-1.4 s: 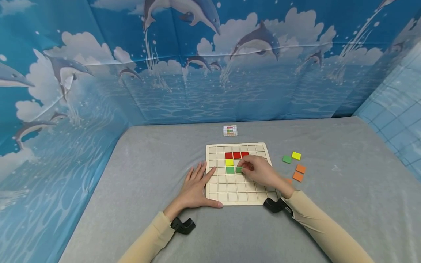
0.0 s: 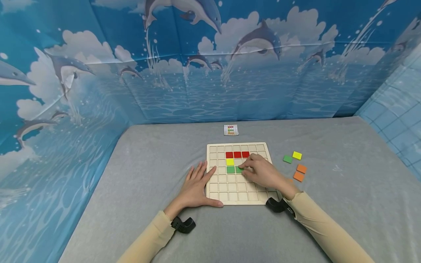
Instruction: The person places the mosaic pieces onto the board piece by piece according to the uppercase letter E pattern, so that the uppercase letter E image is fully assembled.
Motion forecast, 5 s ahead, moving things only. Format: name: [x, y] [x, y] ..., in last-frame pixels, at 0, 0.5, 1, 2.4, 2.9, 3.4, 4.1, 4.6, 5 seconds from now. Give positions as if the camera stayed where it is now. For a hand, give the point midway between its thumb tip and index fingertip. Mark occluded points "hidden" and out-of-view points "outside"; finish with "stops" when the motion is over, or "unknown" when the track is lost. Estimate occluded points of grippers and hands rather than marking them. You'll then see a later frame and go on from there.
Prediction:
green square tile: [287, 159] [287, 159] hidden [282, 161] [272, 157] [253, 168] [248, 169] stops
right hand: [247, 170] [254, 169] [278, 157] [286, 162] [276, 159] [260, 168] [256, 168] stops

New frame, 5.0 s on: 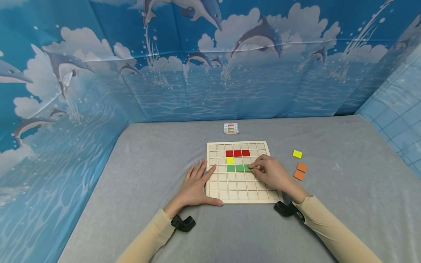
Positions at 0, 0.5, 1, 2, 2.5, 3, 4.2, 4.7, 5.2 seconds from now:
yellow square tile: [297, 154] [297, 154] [297, 154] [298, 153] [297, 155] [293, 156] [243, 174] [233, 177] [232, 177]
right hand: [257, 169] [259, 171] [280, 158] [303, 154] [302, 157] [299, 156] [251, 174] [241, 176] [241, 176]

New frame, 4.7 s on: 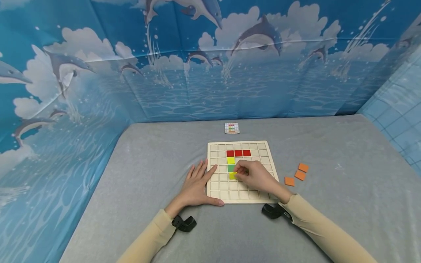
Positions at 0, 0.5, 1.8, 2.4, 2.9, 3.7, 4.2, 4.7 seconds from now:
right hand: [241, 175] [241, 175] [245, 180] [269, 176] [286, 175] [294, 183] [291, 180] [288, 177]

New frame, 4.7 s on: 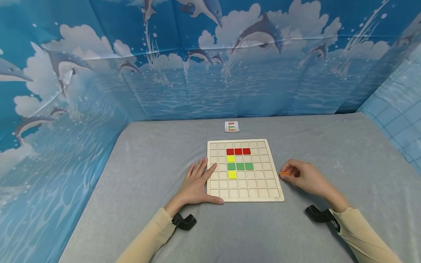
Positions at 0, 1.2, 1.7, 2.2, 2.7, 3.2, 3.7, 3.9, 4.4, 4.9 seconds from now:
orange square tile: [285, 173] [235, 182] stops
right hand: [288, 175] [242, 183] [241, 183] [241, 183] [243, 187] [263, 177] [292, 169] [299, 169] [304, 174] [303, 176]

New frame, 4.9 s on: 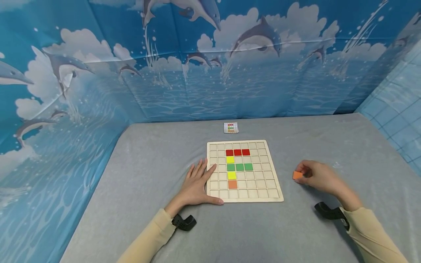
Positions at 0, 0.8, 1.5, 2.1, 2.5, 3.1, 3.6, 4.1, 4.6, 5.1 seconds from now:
orange square tile: [298, 175] [290, 173] [273, 173] [247, 183] [242, 183] stops
right hand: [301, 177] [295, 175] [280, 175] [255, 184] [250, 183] [250, 181] [251, 183] [251, 186] [261, 183] [288, 171]

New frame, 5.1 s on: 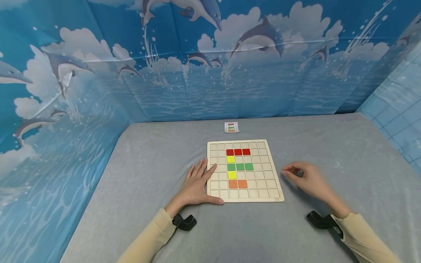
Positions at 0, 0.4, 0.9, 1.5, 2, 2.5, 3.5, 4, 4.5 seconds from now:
orange square tile: [305, 166] [305, 166] [306, 167] [304, 167] [302, 169] [297, 171] [266, 182] [256, 184] [252, 184]
right hand: [289, 172] [305, 166] [310, 165] [311, 168] [308, 169] [302, 171] [273, 184] [263, 185] [261, 185]

